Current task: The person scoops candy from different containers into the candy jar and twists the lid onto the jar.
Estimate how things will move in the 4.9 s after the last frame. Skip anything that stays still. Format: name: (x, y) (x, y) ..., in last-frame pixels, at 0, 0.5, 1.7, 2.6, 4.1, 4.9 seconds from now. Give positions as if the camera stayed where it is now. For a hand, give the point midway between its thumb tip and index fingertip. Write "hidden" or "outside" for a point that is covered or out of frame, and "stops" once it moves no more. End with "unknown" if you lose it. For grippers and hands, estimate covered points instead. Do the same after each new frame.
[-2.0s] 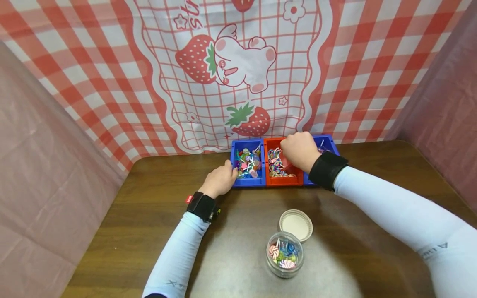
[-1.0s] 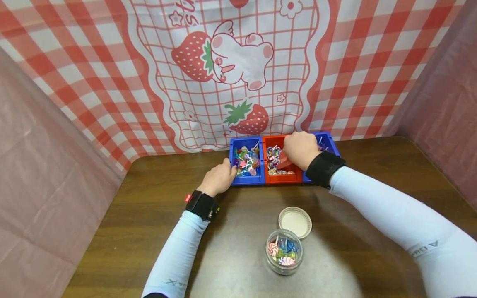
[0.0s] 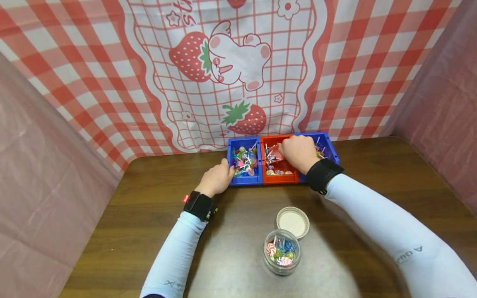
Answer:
pink plastic scoop: (277, 153) (278, 153) (292, 162) (296, 226) (295, 236) (301, 187)
bunch of swirl lollipops: hidden (272, 153) (281, 163) (285, 232) (280, 249) (280, 249)
right hand: (289, 148) (294, 147) (309, 160) (313, 214) (309, 225) (319, 177)

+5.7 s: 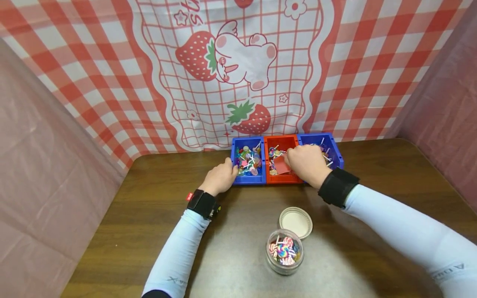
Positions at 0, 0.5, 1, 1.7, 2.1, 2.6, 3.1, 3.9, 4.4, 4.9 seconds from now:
pink plastic scoop: (282, 166) (283, 164) (284, 162) (280, 157) (281, 151) (283, 148) (283, 150) (293, 169) (301, 211) (301, 235)
rainbow swirl lollipop: hidden hidden hidden (273, 158) (272, 153) (271, 149) (272, 151) (279, 172) (286, 218) (287, 241)
right hand: (295, 157) (297, 157) (297, 155) (295, 151) (297, 148) (301, 148) (301, 150) (315, 168) (322, 204) (321, 224)

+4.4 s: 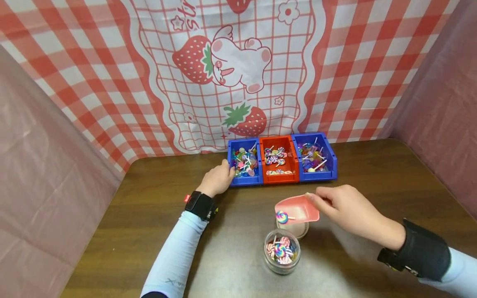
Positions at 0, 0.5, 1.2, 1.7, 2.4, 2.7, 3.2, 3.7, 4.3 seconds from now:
pink plastic scoop: (297, 210) (296, 233) (296, 236) (282, 189) (254, 166) (251, 169) (249, 172) (247, 171) (243, 169)
rainbow swirl lollipop: (282, 217) (283, 239) (280, 257) hidden hidden hidden hidden hidden hidden
right hand: (317, 202) (316, 222) (314, 226) (301, 182) (260, 152) (251, 150) (248, 151) (250, 154) (250, 160)

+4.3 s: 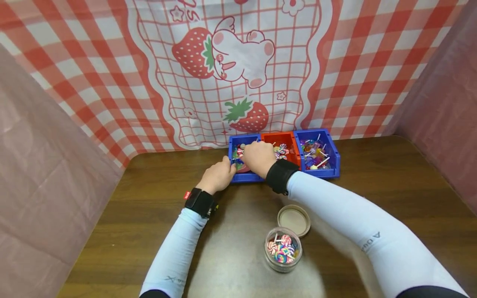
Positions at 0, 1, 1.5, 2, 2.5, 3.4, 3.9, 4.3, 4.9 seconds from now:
pink plastic scoop: (244, 166) (246, 163) (244, 158) (247, 154) (246, 153) (246, 158) (248, 159) (249, 154) (257, 165)
green lollipop: hidden hidden (237, 160) (239, 158) (238, 158) (238, 163) (241, 165) (242, 159) (249, 169)
right hand: (251, 157) (258, 154) (258, 152) (264, 150) (262, 151) (260, 154) (265, 153) (268, 151) (279, 161)

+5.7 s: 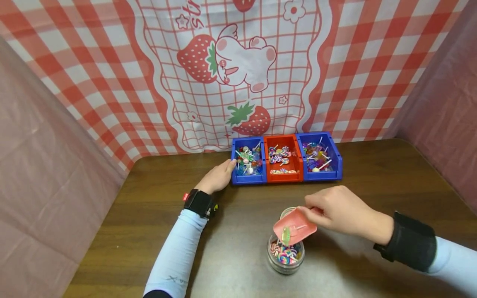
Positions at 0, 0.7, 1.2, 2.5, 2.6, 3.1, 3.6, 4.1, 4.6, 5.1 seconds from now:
pink plastic scoop: (295, 227) (295, 227) (280, 171) hidden hidden (252, 170) (251, 168) (251, 166) (250, 163) (252, 161)
green lollipop: (286, 236) (278, 242) stops
right hand: (312, 212) (311, 215) (297, 162) (244, 157) (244, 157) (255, 152) (256, 159) (256, 158) (263, 153) (268, 153)

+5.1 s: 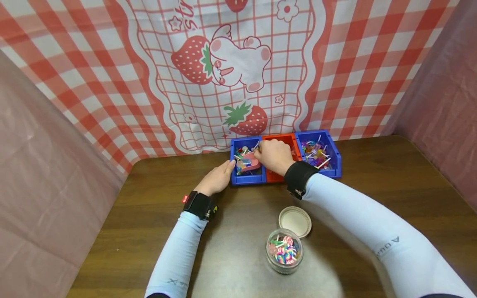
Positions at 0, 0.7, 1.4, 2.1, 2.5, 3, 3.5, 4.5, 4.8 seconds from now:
pink plastic scoop: (250, 161) (250, 158) (250, 160) (266, 160) (274, 171) (280, 184) (289, 206) (291, 235) (291, 236)
bunch of blue and orange lollipops: hidden (243, 161) (242, 161) (258, 162) (265, 173) (279, 185) (288, 205) (290, 231) (290, 231)
right hand: (265, 153) (265, 151) (267, 155) (282, 156) (291, 166) (298, 175) (302, 190) (297, 219) (297, 221)

